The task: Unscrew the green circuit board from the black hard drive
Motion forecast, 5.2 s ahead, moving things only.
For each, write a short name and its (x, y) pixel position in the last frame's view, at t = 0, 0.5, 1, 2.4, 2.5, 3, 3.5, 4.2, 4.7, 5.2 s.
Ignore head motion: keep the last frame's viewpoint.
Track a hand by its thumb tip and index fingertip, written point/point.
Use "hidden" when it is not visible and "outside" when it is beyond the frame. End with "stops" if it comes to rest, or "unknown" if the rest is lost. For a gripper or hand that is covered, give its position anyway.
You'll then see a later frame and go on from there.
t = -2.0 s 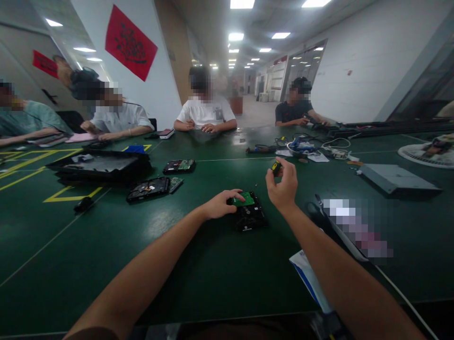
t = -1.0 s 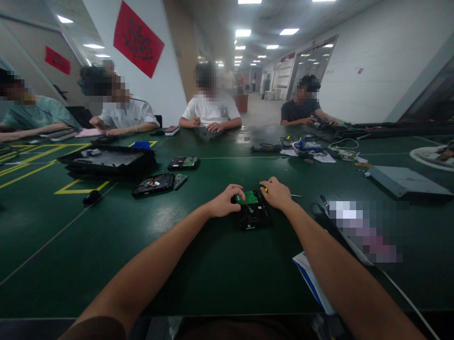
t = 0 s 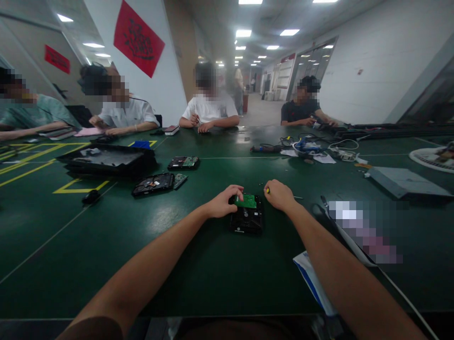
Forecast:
yellow and black screwdriver: (274, 192) (264, 191) (262, 192) (259, 195) stops
left hand: (235, 208)/(243, 201) (235, 186)/(237, 190) (243, 195)/(244, 189) (245, 204)/(249, 196) stops
right hand: (266, 189)/(267, 190) (258, 191)/(259, 192) (255, 193)/(254, 192) stops

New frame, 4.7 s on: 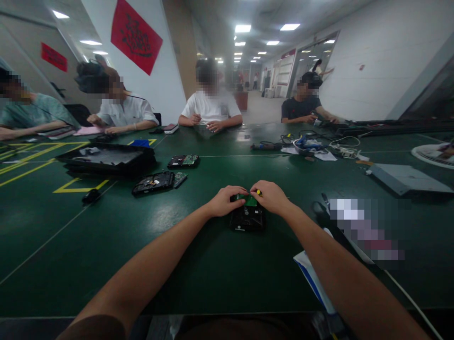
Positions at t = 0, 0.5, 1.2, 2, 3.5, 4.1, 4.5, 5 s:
yellow and black screwdriver: (260, 193) (260, 193) (260, 193) (268, 173) (265, 174) (271, 170) (267, 171) (264, 172)
left hand: (245, 202)/(250, 194) (245, 202)/(250, 194) (245, 202)/(250, 194) (245, 203)/(248, 196) (242, 208)/(243, 205) stops
right hand: (252, 192)/(252, 193) (253, 192)/(253, 193) (256, 193)/(252, 192) (265, 174)/(266, 162) (265, 180)/(265, 158) (267, 174)/(275, 151) (262, 175)/(270, 156) (260, 177)/(267, 156)

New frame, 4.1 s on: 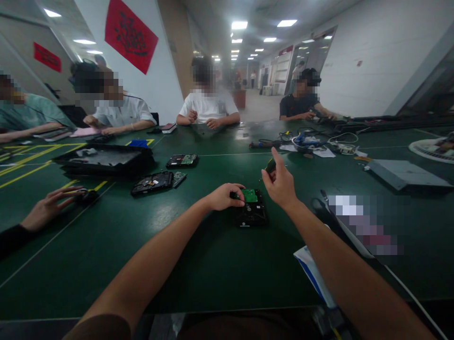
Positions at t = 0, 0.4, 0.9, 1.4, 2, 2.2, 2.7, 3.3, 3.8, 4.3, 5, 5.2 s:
yellow and black screwdriver: (270, 168) (266, 169) (263, 170) (263, 169) (263, 169) (263, 170) (262, 171) (262, 169) (271, 171) (267, 195) stops
left hand: (243, 205)/(244, 202) (244, 204)/(245, 202) (244, 204)/(244, 202) (244, 203)/(244, 196) (245, 200)/(246, 193) (245, 200)/(247, 193) stops
right hand: (266, 172)/(273, 149) (261, 173)/(269, 154) (259, 175)/(265, 154) (260, 175)/(265, 154) (259, 176)/(265, 155) (258, 176)/(264, 155) (258, 176)/(263, 155) (259, 176)/(262, 155) (269, 174)/(268, 161) (258, 199)/(255, 187) stops

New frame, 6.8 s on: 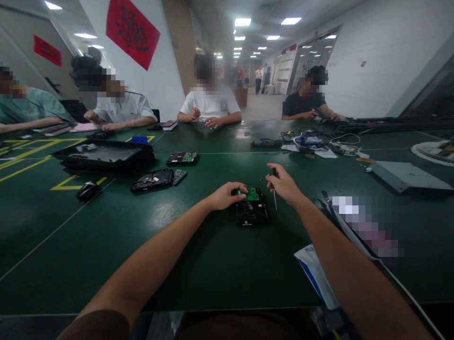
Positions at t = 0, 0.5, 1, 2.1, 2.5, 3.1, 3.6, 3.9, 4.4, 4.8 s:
yellow and black screwdriver: (272, 180) (272, 178) (269, 179) (265, 169) (264, 168) (263, 170) (263, 170) (263, 170) (263, 170) (259, 170)
left hand: (245, 197)/(248, 193) (245, 197)/(249, 185) (241, 200)/(248, 184) (242, 200)/(248, 185) (241, 200)/(248, 188) (242, 199)/(247, 194) stops
right hand: (267, 176)/(267, 165) (266, 174)/(269, 164) (263, 176)/(266, 167) (260, 173)/(265, 157) (260, 174)/(265, 157) (259, 175)/(262, 156) (259, 175)/(263, 156) (260, 175)/(265, 153) (261, 175)/(268, 151) (258, 176)/(259, 156)

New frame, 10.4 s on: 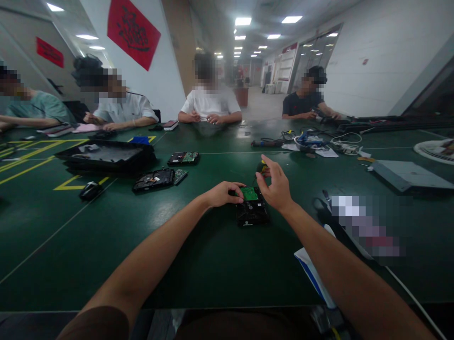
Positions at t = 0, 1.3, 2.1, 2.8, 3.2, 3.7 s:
yellow and black screwdriver: (261, 168) (264, 168) (271, 198) (266, 192) (272, 184) (263, 151)
left hand: (242, 202)/(243, 200) (242, 202)/(244, 199) (242, 204)/(244, 199) (240, 197)/(241, 193) stops
right hand: (261, 175)/(261, 156) (262, 174)/(267, 154) (263, 210)/(259, 194) (258, 201)/(253, 185) (257, 185)/(258, 178) (257, 153)/(259, 145)

